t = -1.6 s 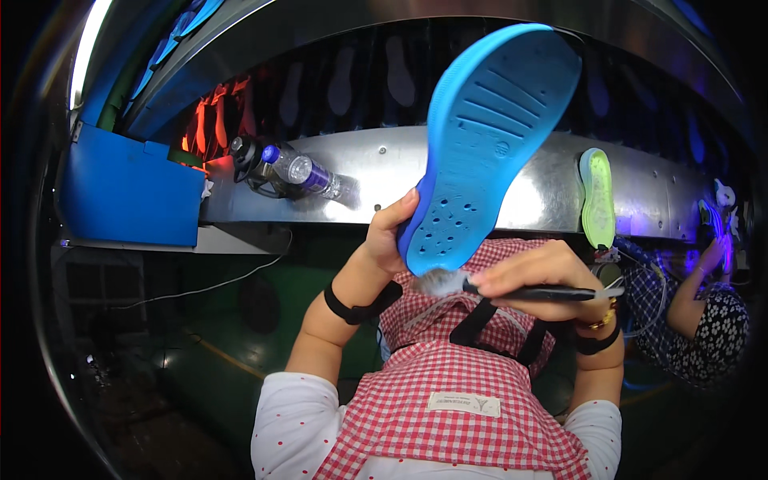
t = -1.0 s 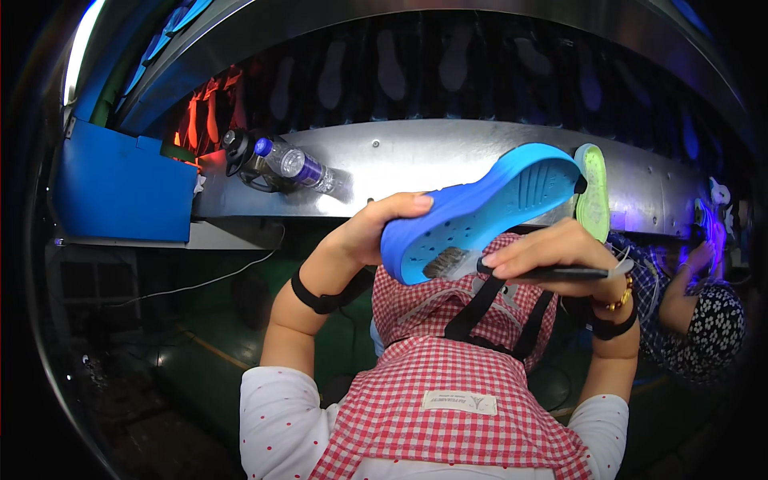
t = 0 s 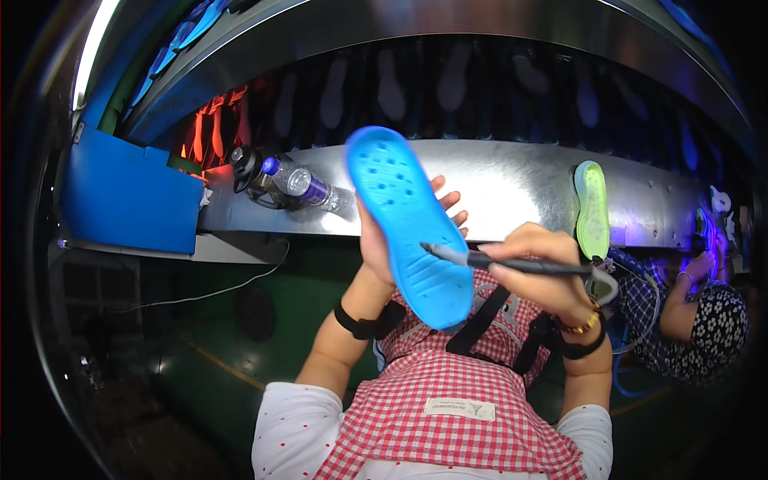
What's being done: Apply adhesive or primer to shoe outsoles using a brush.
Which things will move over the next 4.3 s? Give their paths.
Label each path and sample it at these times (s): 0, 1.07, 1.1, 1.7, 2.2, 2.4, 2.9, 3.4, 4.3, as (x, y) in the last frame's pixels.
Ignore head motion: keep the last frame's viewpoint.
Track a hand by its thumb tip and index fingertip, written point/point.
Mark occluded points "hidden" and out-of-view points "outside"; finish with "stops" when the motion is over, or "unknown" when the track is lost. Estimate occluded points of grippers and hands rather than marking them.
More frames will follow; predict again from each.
black-handled glue brush: (506, 263) (494, 270) (497, 285) (497, 259) (481, 288) (484, 275) (491, 281) (516, 305) (526, 277)
blue shoe outsole: (410, 226) (389, 202) (387, 200) (389, 174) (417, 155) (415, 150) (424, 145) (490, 224) (460, 218)
left hand: (356, 192)/(433, 174) (312, 194)/(391, 155) (308, 191)/(390, 152) (309, 175)/(386, 141) (353, 188)/(409, 161) (356, 185)/(410, 160) (351, 175)/(403, 150) (437, 203)/(479, 206) (410, 211)/(448, 206)
right hand: (499, 278)/(491, 255) (487, 296)/(478, 275) (484, 301)/(476, 282) (505, 270)/(494, 249) (479, 298)/(469, 276) (480, 289)/(470, 268) (489, 290)/(480, 271) (503, 315)/(489, 307) (524, 289)/(505, 268)

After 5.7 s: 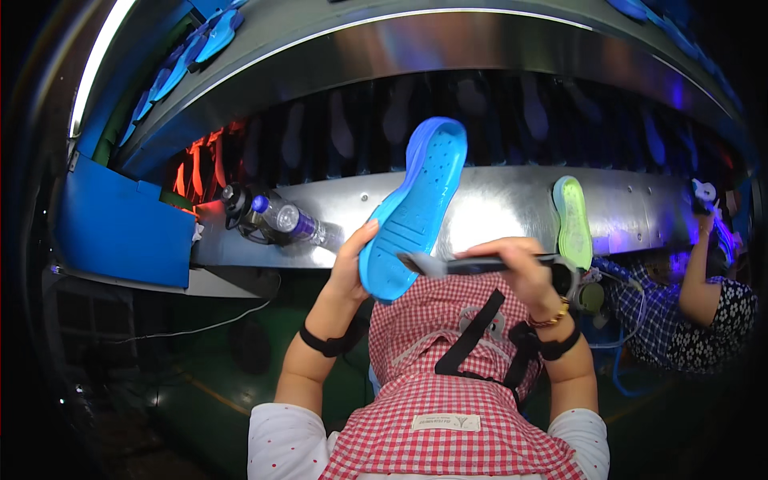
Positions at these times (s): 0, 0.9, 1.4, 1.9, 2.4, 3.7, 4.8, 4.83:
black-handled glue brush: (480, 264) (539, 233) (551, 240) (562, 225) (502, 237) (479, 264) (487, 274) (487, 272)
blue shoe outsole: (416, 210) (266, 5) (266, 5) (266, 5) (266, 5) hidden hidden hidden
blue shoe outsole: hidden outside outside (395, 34) (449, 251) (425, 241) (369, 209) (372, 204)
left hand: (374, 218)/(402, 205) (359, 3)/outside outside (351, 109)/(363, 89) (402, 237)/(463, 233) (355, 227)/(433, 203) (295, 220)/(378, 171) (307, 222)/(388, 176)
right hand: (505, 250)/(469, 253) (565, 233)/(544, 224) (567, 241)/(553, 230) (564, 229)/(563, 214) (501, 241)/(496, 228) (472, 277)/(460, 254) (488, 289)/(476, 273) (488, 283)/(476, 267)

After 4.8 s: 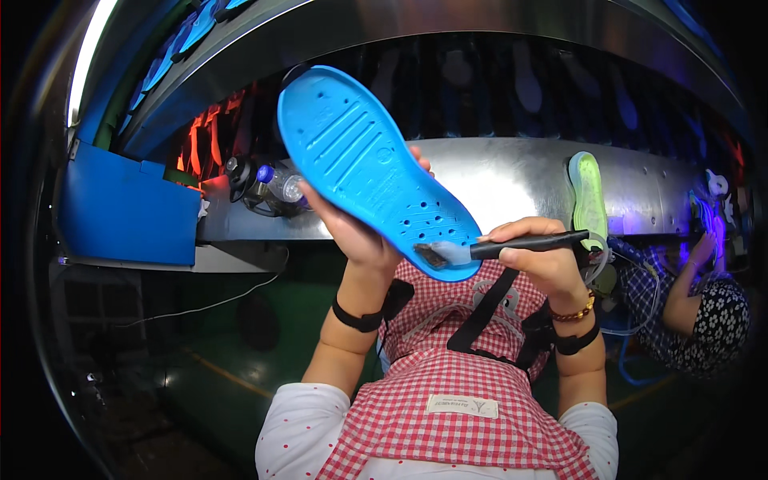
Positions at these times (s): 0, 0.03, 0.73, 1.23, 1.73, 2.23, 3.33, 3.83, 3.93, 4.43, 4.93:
black-handled glue brush: (502, 248) (502, 246) (523, 287) (542, 290) (532, 279) (500, 304) (510, 254) (497, 269) (492, 258) (496, 272) (519, 300)
blue shoe outsole: (374, 176) (377, 170) (494, 222) (474, 240) (401, 208) (406, 220) (380, 189) (408, 157) (414, 146) (421, 140) (488, 225)
left hand: (294, 189)/(384, 136) (306, 191)/(395, 140) (435, 216)/(477, 220) (418, 229)/(455, 232) (344, 190)/(408, 171) (341, 200)/(408, 174) (292, 179)/(386, 133) (360, 198)/(422, 166) (358, 194)/(421, 162) (365, 181)/(413, 158) (441, 209)/(472, 218)
right hand: (503, 264)/(490, 246) (503, 258)/(490, 240) (516, 314)/(503, 300) (535, 299)/(522, 287) (523, 293)/(519, 270) (486, 306)/(479, 292) (514, 273)/(504, 255) (488, 275)/(480, 259) (486, 270)/(479, 252) (490, 289)/(484, 273) (509, 309)/(493, 301)

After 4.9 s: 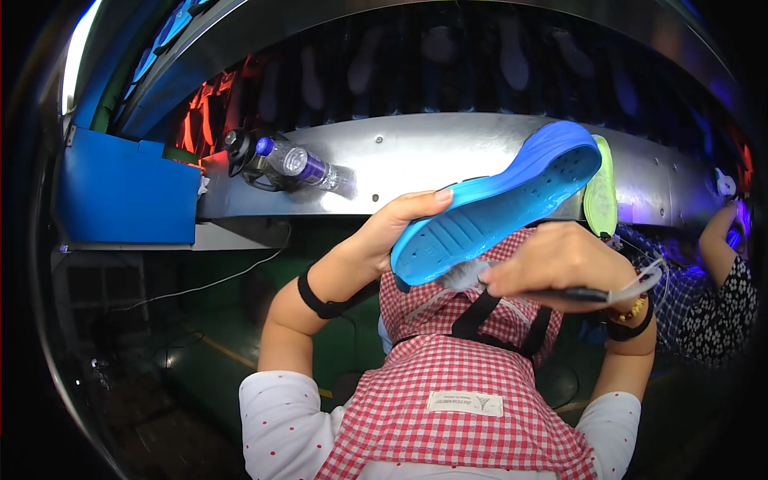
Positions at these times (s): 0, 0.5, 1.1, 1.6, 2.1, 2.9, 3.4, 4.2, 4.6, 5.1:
black-handled glue brush: (528, 287) (545, 273) (503, 227) (516, 206) (487, 196) (564, 197) (582, 214) (532, 193) (485, 177) (525, 175)
blue shoe outsole: (498, 204) (482, 217) (483, 181) (461, 175) (450, 179) outside outside outside outside hidden
blue shoe outsole: hidden hidden hidden hidden hidden outside outside (474, 210) (470, 204) (468, 205)
left hand: (448, 185)/(481, 196) (440, 207)/(459, 214) (425, 185)/(457, 177) (413, 183)/(446, 174) (417, 184)/(444, 178) outside outside (417, 181)/(487, 179) (413, 180)/(468, 168) (403, 169)/(473, 161)
right hand: (517, 296)/(501, 287) (539, 277)/(520, 266) (496, 234)/(484, 219) (507, 209)/(501, 195) (484, 198)/(480, 179) (567, 210)/(566, 187) (581, 220)/(583, 206) (530, 188)/(528, 176) (476, 181)/(474, 166) (507, 200)/(501, 177)

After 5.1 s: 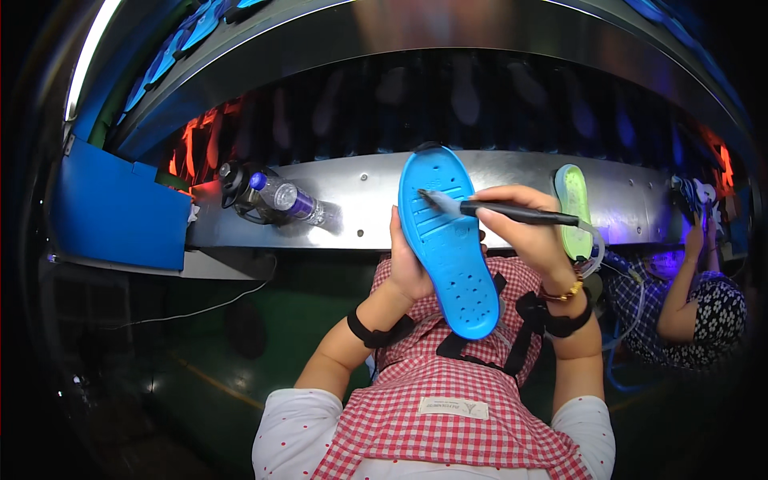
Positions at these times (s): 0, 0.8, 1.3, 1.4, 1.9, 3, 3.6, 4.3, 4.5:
black-handled glue brush: (497, 210) (497, 290) (508, 289) (511, 271) (492, 254) (529, 306) (530, 299) (479, 293) (507, 292)
blue shoe outsole: (448, 240) (401, 209) (372, 197) (376, 196) (418, 156) (465, 250) (442, 233) (410, 225) (404, 227)
left hand: (386, 208)/(452, 199) (330, 208)/(412, 170) (292, 203)/(374, 153) (292, 202)/(375, 153) (370, 208)/(429, 182) (412, 240)/(446, 243) (358, 227)/(406, 228) (341, 200)/(404, 176) (329, 203)/(395, 176)
right hand: (480, 233)/(475, 213) (485, 300)/(472, 284) (498, 295)/(491, 272) (504, 292)/(497, 267) (500, 260)/(489, 246) (522, 317)/(510, 309) (520, 313)/(514, 297) (468, 296)/(464, 282) (490, 301)/(484, 284)

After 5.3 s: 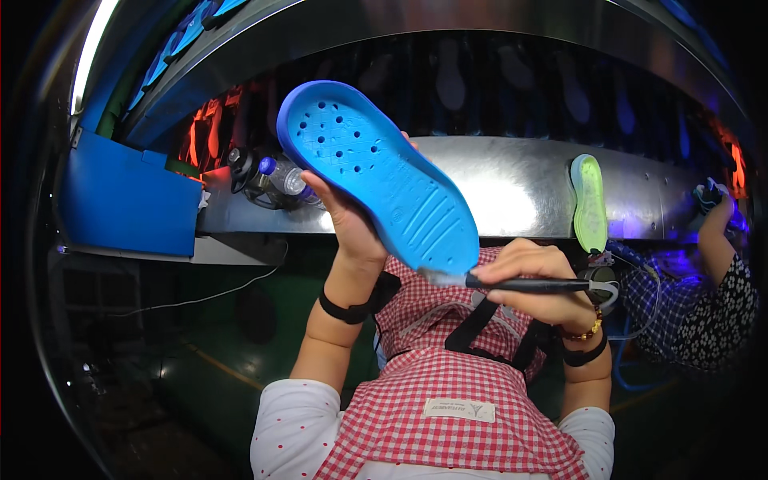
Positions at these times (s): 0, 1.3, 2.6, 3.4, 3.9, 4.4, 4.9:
black-handled glue brush: (504, 283) (505, 295) (549, 196) (579, 222) (563, 222) (576, 199) (502, 184)
blue shoe outsole: (379, 178) (451, 136) (485, 204) outside outside stops
blue shoe outsole: hidden hidden hidden hidden outside (383, 14) (457, 219)
left hand: (292, 181)/(376, 126) (386, 164)/(439, 153) (444, 192)/(474, 193) (295, 9)/outside outside (314, 102)/(352, 77) (402, 195)/(475, 194)
right hand: (495, 299)/(485, 278) (494, 309)/(484, 295) (552, 195)/(541, 183) (590, 223)/(579, 210) (566, 224)/(563, 205) (576, 205)/(575, 188) (493, 187)/(489, 173)

